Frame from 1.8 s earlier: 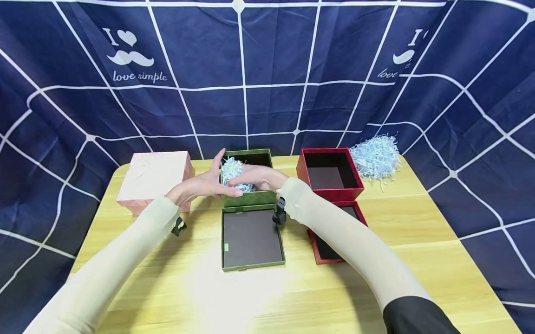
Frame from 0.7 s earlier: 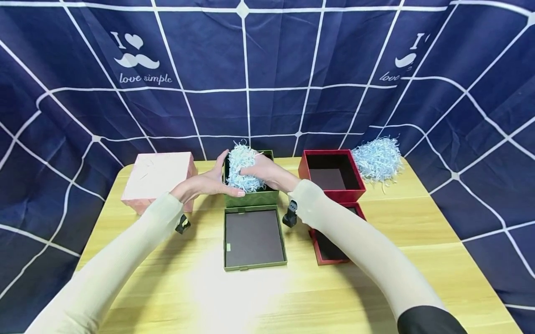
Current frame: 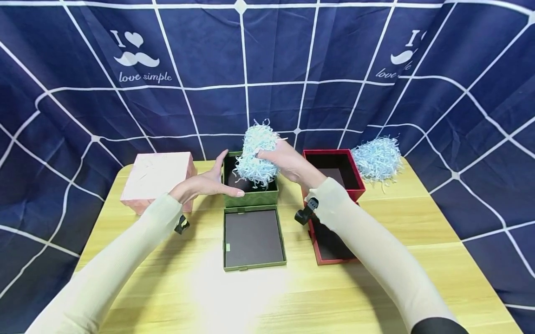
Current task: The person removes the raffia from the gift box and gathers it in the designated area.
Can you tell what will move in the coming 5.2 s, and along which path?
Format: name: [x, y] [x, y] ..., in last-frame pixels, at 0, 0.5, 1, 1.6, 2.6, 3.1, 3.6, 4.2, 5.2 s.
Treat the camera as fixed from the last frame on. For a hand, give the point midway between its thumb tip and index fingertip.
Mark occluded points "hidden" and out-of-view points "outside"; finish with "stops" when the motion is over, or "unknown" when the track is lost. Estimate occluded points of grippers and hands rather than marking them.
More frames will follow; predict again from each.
bunch of light blue raffia: [259, 155] [276, 146] [305, 131] [353, 126] [383, 165] [395, 180] [392, 183] stops
right hand: [264, 147] [283, 141] [311, 129] [359, 122] unknown

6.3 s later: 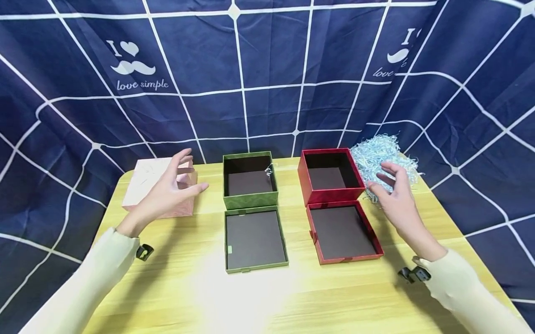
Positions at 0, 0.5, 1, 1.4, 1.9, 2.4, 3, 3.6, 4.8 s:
left hand: [203, 166] [175, 167] [147, 168] [135, 173] [134, 173] [139, 172] [138, 172] [139, 173] [119, 174]
right hand: [385, 170] [337, 165] [286, 161] [253, 157] [215, 164] [196, 170] [191, 171] [190, 171] [185, 171]

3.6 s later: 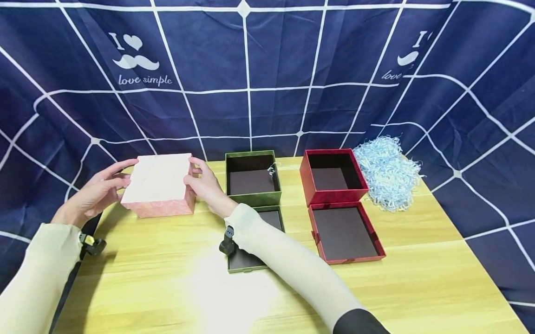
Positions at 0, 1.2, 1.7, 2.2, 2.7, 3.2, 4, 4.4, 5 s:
pink gift box lid: [157, 178] [149, 170] [146, 174] [139, 184] [124, 198] [136, 232] [149, 242] [153, 245] [154, 246]
left hand: [140, 172] [120, 173] [114, 183] [106, 197] [100, 216] [105, 222] [120, 244] [125, 248] [127, 250]
right hand: [192, 170] [188, 171] [186, 177] [184, 191] [182, 202] [185, 220] [183, 243] stops

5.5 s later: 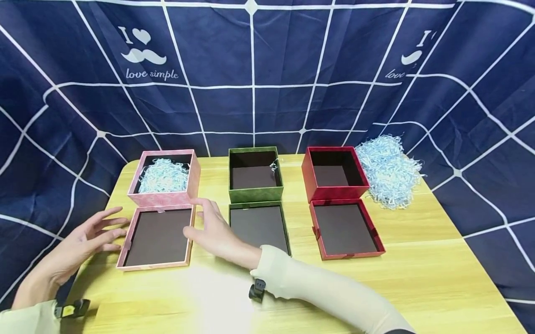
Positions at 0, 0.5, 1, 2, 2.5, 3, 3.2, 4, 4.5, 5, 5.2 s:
bunch of light blue raffia: [164, 177] [164, 177] [164, 177] [158, 177] [155, 172] [152, 171] [151, 170] [154, 166] [160, 163] [170, 158] [175, 151]
left hand: [125, 222] [126, 195] [138, 175] [152, 169] [154, 170] stops
right hand: [193, 215] [187, 177] [175, 159] [165, 168] [160, 174] unknown

